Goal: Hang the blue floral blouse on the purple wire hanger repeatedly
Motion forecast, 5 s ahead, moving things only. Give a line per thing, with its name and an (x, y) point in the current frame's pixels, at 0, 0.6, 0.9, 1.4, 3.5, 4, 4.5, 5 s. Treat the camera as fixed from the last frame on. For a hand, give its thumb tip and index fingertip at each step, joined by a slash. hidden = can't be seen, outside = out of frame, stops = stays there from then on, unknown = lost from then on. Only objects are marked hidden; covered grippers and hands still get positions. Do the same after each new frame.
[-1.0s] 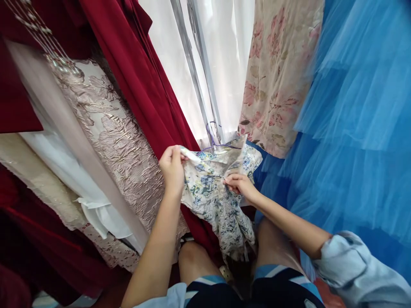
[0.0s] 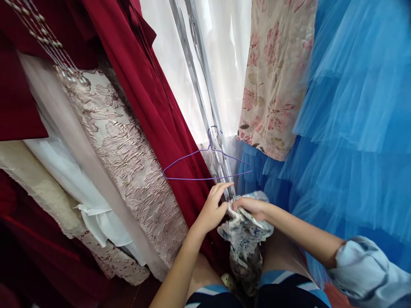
blue floral blouse: (245, 240) (232, 227) (213, 217) (221, 210) hidden (222, 212) (223, 214) (226, 211)
left hand: (229, 205)/(239, 189) (189, 211)/(189, 217) (164, 178)/(168, 177) (193, 164)/(195, 164) unknown
right hand: (222, 209)/(230, 219) (241, 182)/(237, 175) (231, 179)/(229, 181) (251, 176)/(242, 167) unknown

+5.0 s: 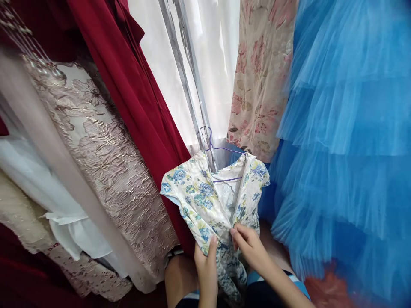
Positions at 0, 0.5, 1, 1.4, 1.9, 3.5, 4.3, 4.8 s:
blue floral blouse: (215, 214) (221, 210) (222, 201) (223, 195) (222, 205) (238, 209) (243, 247) (237, 235)
left hand: (214, 236)/(202, 225) (226, 246)/(228, 247) (244, 248)/(248, 248) (239, 224)/(238, 219) (220, 158)/(219, 164) (207, 198)/(208, 194) (231, 232)/(227, 219) (244, 242)/(238, 227)
right hand: (232, 229)/(237, 247) (224, 237)/(233, 250) (217, 167)/(221, 173) (223, 154)/(225, 163) (223, 166)/(222, 172) (235, 184)/(235, 185) (226, 196)/(221, 190) (219, 202)/(213, 198)

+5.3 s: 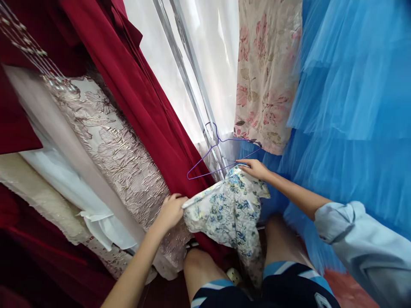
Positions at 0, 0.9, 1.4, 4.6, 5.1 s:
blue floral blouse: (230, 214) (216, 209) (217, 217) (216, 213) (224, 202)
left hand: (183, 206)/(191, 206) (164, 187)/(169, 186) (186, 165)/(192, 163) unknown
right hand: (241, 167)/(237, 163) (236, 174)/(239, 173) (233, 179)/(237, 179) (235, 221)/(242, 231) (229, 216)/(233, 228)

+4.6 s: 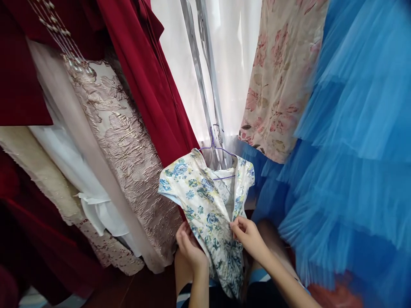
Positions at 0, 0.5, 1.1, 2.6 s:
blue floral blouse: (212, 212) (222, 202) (226, 195) (235, 240)
right hand: (230, 222)/(236, 233) (226, 217)/(228, 229) (224, 157)/(222, 162) (226, 199)/(224, 205)

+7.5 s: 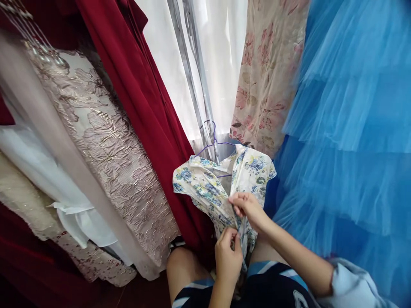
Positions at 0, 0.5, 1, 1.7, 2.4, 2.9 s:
blue floral blouse: (226, 192) (226, 187) (225, 192) (237, 196) (239, 216) (241, 234)
left hand: (237, 235)/(240, 240) (229, 202)/(227, 194) (214, 151)/(213, 163) (205, 189)/(203, 197) (239, 211)/(245, 196) (222, 215)/(221, 223)
right hand: (229, 199)/(235, 207) (223, 157)/(223, 160) (218, 166)/(225, 172) (228, 211)/(232, 211) unknown

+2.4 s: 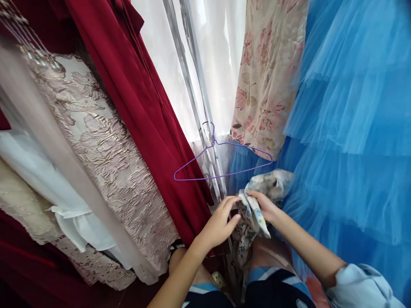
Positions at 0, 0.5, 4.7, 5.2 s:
blue floral blouse: (239, 221) (240, 241) (214, 220) (217, 208)
left hand: (239, 216)/(245, 200) (221, 220)/(220, 228) unknown

